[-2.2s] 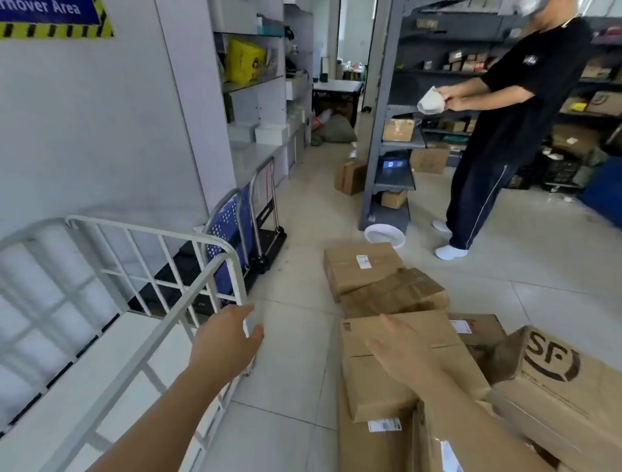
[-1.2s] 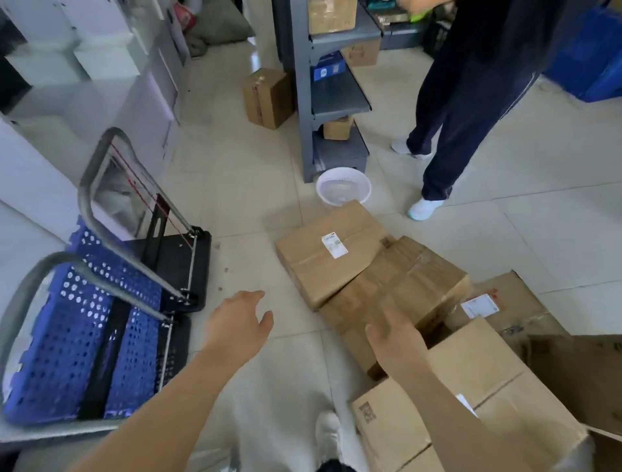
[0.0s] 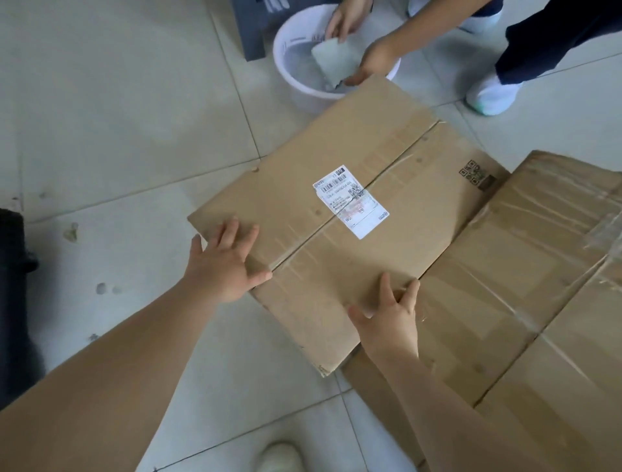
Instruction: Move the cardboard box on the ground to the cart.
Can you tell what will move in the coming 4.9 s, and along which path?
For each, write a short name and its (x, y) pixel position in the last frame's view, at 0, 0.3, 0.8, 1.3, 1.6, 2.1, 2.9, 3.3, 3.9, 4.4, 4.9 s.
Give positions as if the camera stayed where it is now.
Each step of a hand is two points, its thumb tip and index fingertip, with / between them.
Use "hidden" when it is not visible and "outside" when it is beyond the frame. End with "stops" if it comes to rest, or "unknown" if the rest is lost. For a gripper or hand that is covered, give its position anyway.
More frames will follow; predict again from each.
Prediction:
brown cardboard box with shipping label: (348, 214) (309, 228) (217, 269) (204, 279) (167, 326) hidden hidden hidden hidden hidden hidden
left hand: (271, 268)/(255, 221) (239, 310)/(215, 267) (167, 385)/(104, 343) (157, 404)/(78, 354) outside unknown
right hand: (350, 301)/(387, 269) (319, 322)/(357, 283) (282, 382)/(313, 325) (267, 376)/(306, 317) (260, 421)/(309, 330) unknown

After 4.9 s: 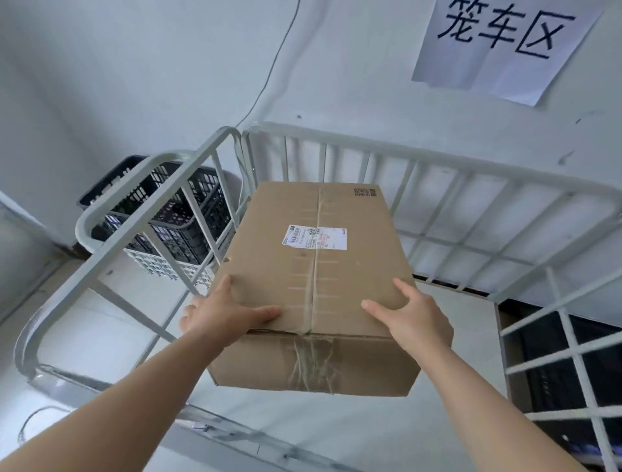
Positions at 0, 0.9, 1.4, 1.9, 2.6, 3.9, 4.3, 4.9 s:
brown cardboard box with shipping label: (316, 268) (271, 272) (270, 280) (270, 279) (270, 271) hidden hidden hidden
left hand: (283, 303)/(233, 275) (249, 297)/(226, 278) (245, 314)/(226, 288) (244, 319)/(225, 292) (278, 261)/(279, 254) unknown
right hand: (365, 297)/(394, 273) (294, 300)/(319, 291) (284, 318)/(307, 305) (282, 324)/(303, 307) (317, 276)/(325, 273) unknown

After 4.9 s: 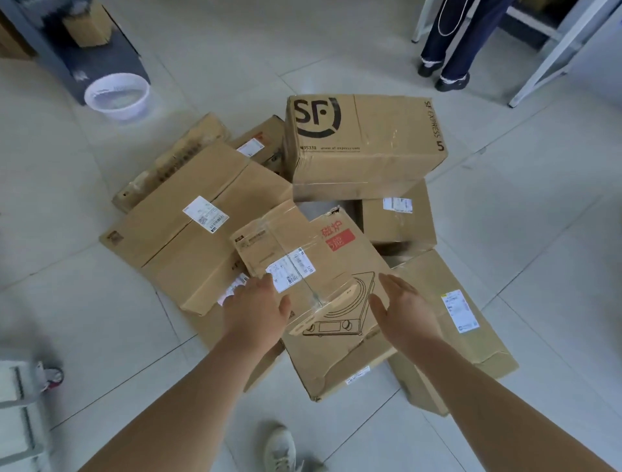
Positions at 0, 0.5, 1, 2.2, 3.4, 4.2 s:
small taped cardboard box: (292, 265) (291, 266) (369, 244) (457, 275) (456, 268) (456, 268)
induction cooker box with red print: (338, 316) (338, 316) (338, 316) (338, 316) (351, 309) (241, 462)
left hand: (287, 290)/(271, 277) (293, 291)/(261, 287) (370, 276)/(339, 256) (444, 304)/(428, 284) (335, 352)/(295, 329) outside
right hand: (372, 293)/(380, 272) (345, 281)/(348, 280) (416, 272)/(421, 274) (484, 315)/(488, 309) (386, 321)/(395, 291) (377, 344)/(377, 249)

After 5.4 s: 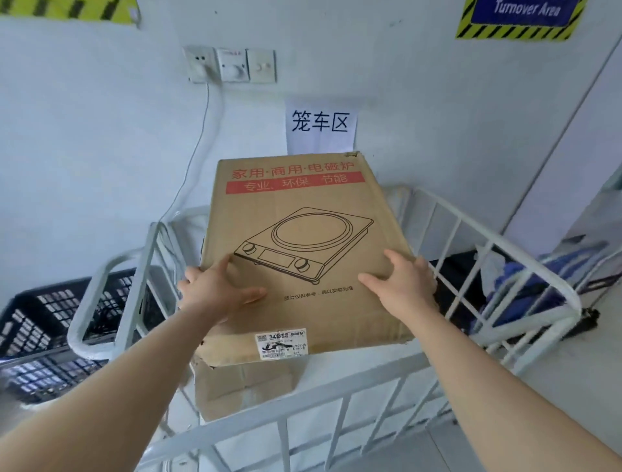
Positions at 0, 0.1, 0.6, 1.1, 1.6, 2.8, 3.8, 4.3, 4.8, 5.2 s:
induction cooker box with red print: (301, 251) (294, 250) (272, 285) (251, 312) (241, 323) stops
left hand: (267, 287)/(229, 250) (263, 284)/(225, 254) (252, 313)/(220, 296) (234, 339)/(209, 325) (226, 355)/(204, 339) (326, 271)/(324, 260) outside outside outside outside
right hand: (360, 271)/(387, 247) (346, 267)/(369, 244) (310, 290)/(323, 274) (283, 318)/(295, 305) (273, 338)/(283, 325) (343, 280)/(348, 273) outside outside outside outside

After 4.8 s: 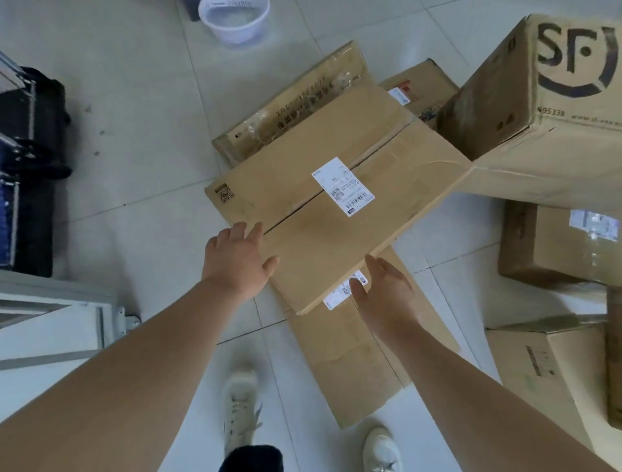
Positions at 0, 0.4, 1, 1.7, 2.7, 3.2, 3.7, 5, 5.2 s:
brown cardboard box with dark seam and label: (340, 193) (334, 192) (345, 216) (341, 225) hidden hidden hidden outside outside
left hand: (276, 250)/(258, 215) (258, 222)/(250, 180) (270, 277)/(257, 216) (276, 301)/(226, 231) unknown
right hand: (356, 274)/(368, 250) (305, 261)/(348, 242) (333, 295)/(379, 265) (378, 315)/(432, 262) unknown

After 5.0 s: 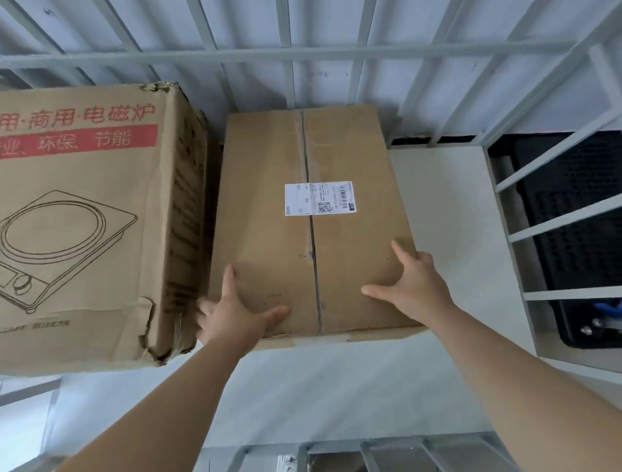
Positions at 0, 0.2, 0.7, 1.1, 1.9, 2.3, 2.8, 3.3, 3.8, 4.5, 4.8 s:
left hand: (289, 306)/(227, 262) (285, 312)/(224, 265) (276, 313)/(233, 272) (316, 256)/(303, 229) unknown
right hand: (362, 288)/(395, 239) (351, 297)/(381, 245) (349, 296)/(368, 261) (413, 253)/(426, 225) unknown

